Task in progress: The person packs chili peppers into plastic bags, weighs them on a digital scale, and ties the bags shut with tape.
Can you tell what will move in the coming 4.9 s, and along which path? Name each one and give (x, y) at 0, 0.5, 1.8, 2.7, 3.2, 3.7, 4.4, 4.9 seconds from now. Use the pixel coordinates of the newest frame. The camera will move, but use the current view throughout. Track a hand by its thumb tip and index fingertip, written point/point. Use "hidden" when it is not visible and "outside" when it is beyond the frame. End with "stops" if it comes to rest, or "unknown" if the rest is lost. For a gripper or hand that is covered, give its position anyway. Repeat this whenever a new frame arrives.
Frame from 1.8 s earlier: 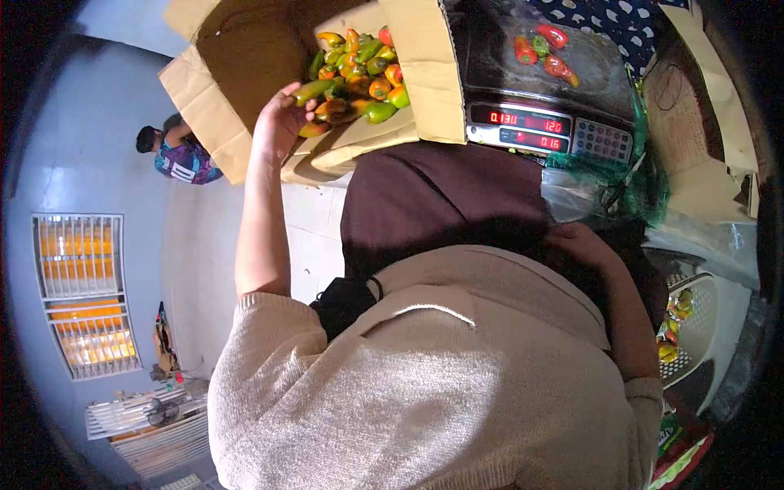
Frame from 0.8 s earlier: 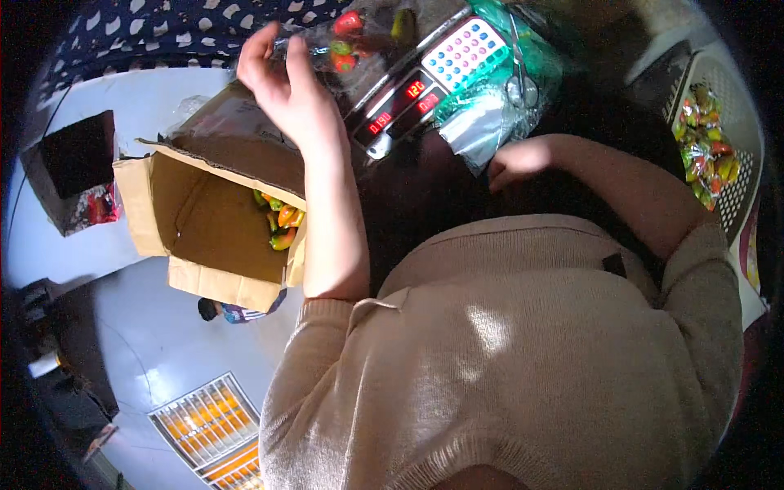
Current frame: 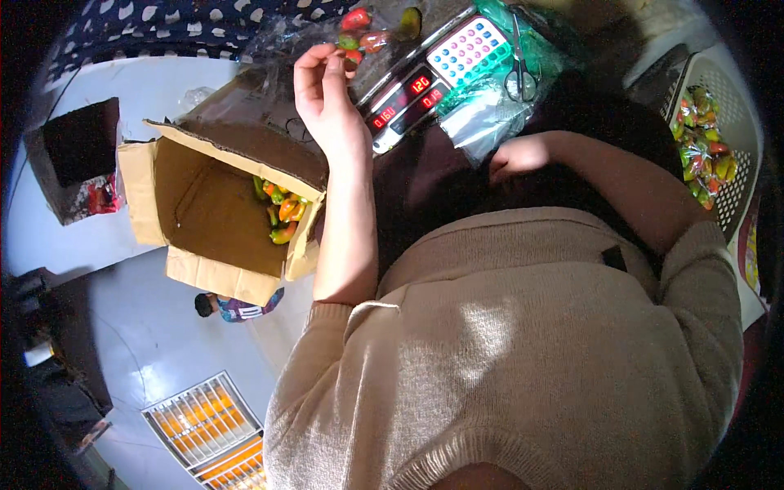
clear plastic bag of peppers: (356, 36) (356, 36) (419, 83) (426, 117) (463, 143) (471, 146) (472, 127) (450, 131)
green chili pepper: (410, 23) hidden (355, 113) (327, 92) (481, 130) (481, 139) (492, 124) (484, 123)
left hand: (334, 57)/(329, 45) (416, 28)/(401, 9) (353, 65)/(348, 60) (346, 95)/(338, 71) (460, 125)/(464, 113) (469, 139)/(472, 128) (438, 126)/(439, 124) (421, 147)/(376, 101)
right hand: (495, 180)/(498, 180) (495, 184)/(494, 184) (376, 59)/(342, 57) (367, 98)/(381, 88) (369, 140)/(390, 129) (385, 135)/(391, 125) (394, 110)/(401, 92) (342, 89)/(350, 84)

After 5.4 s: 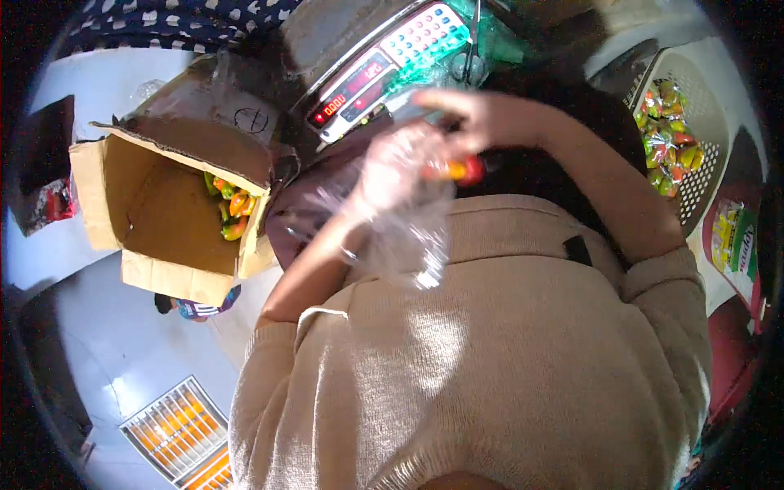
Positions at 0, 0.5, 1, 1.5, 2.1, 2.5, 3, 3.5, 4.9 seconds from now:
clear plastic bag of peppers: (435, 178) (394, 153) (421, 145) (441, 156) (518, 153) (424, 194) (411, 108) (445, 104) (463, 155)
green chili pepper: (401, 146) (369, 188) hidden hidden hidden hidden (395, 85) (417, 88) (487, 151)
left hand: (430, 142)/(434, 142) (428, 60)/(421, 39) (445, 159)/(442, 127) (430, 191)/(427, 181) (481, 170)/(483, 153) (403, 148)/(422, 146) (416, 95)/(418, 81) (397, 110)/(427, 105) (466, 111)/(458, 80)
right hand: (440, 166)/(409, 124) (428, 211)/(388, 149) (427, 218)/(396, 185) (419, 233)/(387, 201) (414, 215)/(388, 199) (407, 178)/(378, 163) (437, 68)/(413, 49) (456, 50)/(425, 51) (428, 95)/(418, 106)

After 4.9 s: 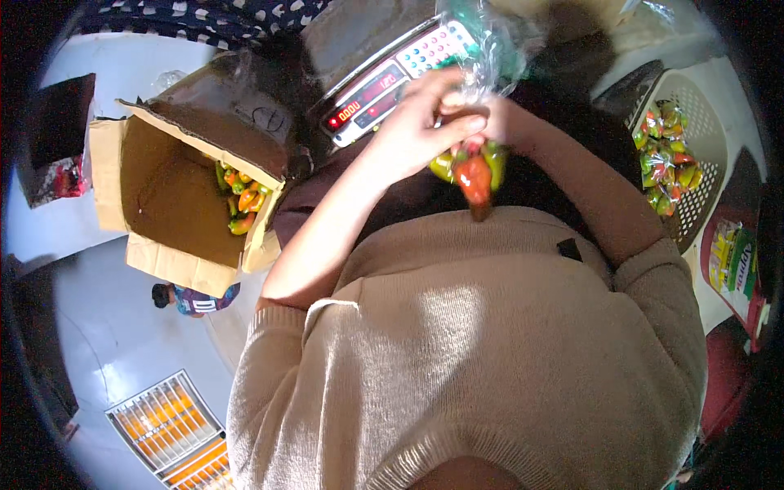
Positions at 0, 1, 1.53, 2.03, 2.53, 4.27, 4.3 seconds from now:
clear plastic bag of peppers: (472, 165) (456, 192) (443, 186) (385, 122) (382, 219) (411, 151) (412, 148)
green chili pepper: (494, 163) (481, 188) (462, 184) (416, 201) (369, 220) (408, 159) (409, 156)
left hand: (477, 124)/(472, 96) (412, 159)/(406, 142) (404, 163)/(414, 139) (406, 108)/(427, 107) (396, 151)/(389, 134) (359, 114)/(369, 117) (358, 109)/(360, 107)
right hand: (443, 107)/(433, 117) (432, 156)/(400, 135) (436, 137)/(410, 76) (430, 120)/(400, 49) (462, 114)/(373, 121) (439, 159)/(418, 132) (439, 156)/(418, 129)

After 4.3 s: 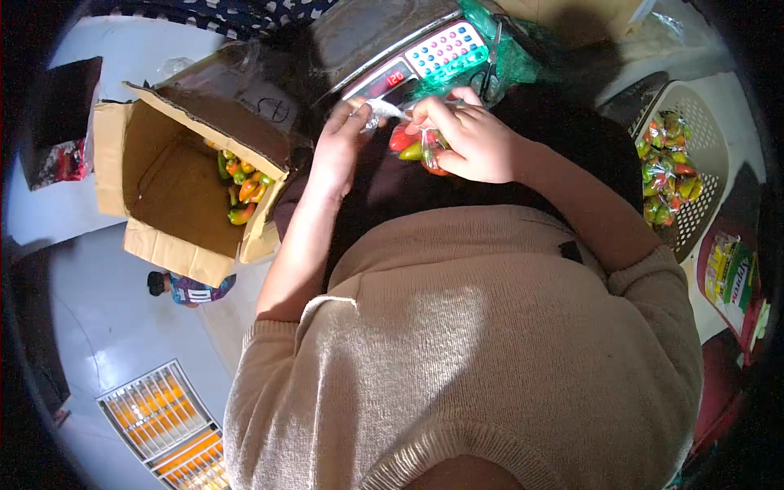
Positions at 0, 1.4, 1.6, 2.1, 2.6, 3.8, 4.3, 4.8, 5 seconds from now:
clear plastic bag of peppers: (416, 143) (446, 146) (435, 143) (448, 139) (445, 133) (436, 72) (442, 99) (452, 104) (450, 106)
green chili pepper: (413, 152) hidden (447, 148) (460, 141) (456, 133) hidden hidden hidden hidden
left hand: (365, 103)/(367, 102) (429, 129)/(420, 123) (425, 125)/(419, 121) (430, 120)/(428, 115) (424, 113)/(418, 111) (455, 122)/(458, 102) (445, 128)/(453, 119) (448, 136)/(460, 126) (445, 129)/(449, 107)
right hand: (442, 153)/(424, 125) (440, 122)/(435, 95) (440, 120)/(432, 94) (448, 120)/(429, 96) (445, 94)/(436, 98) (442, 113)/(434, 114) (479, 133)/(484, 135) (460, 152)/(485, 171) (463, 150)/(482, 170)

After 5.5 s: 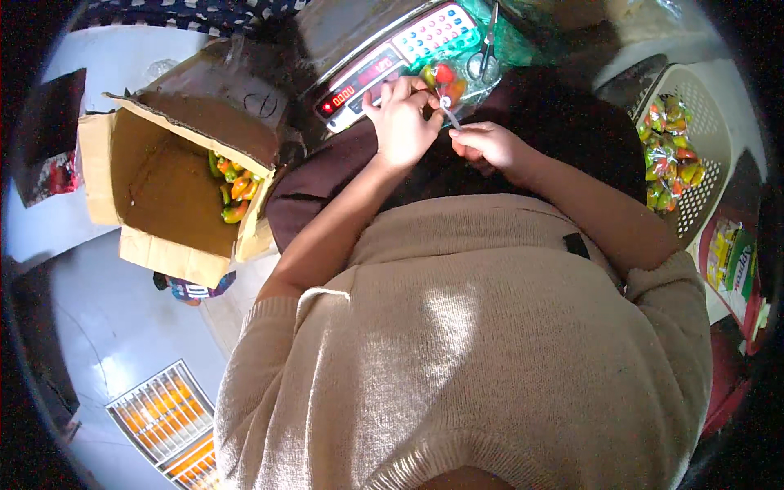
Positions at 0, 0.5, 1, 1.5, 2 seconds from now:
clear plastic bag of peppers: (443, 86) (445, 93) (455, 110) (452, 100) (455, 102)
left hand: (438, 113)/(430, 107) (418, 115)/(426, 100) (431, 144)/(434, 136) (441, 135)/(446, 131) (437, 139)/(441, 133)
right hand: (450, 131)/(464, 152) (453, 135)/(470, 152) (453, 156)/(475, 178) (463, 157)/(479, 179) (460, 162)/(480, 177)

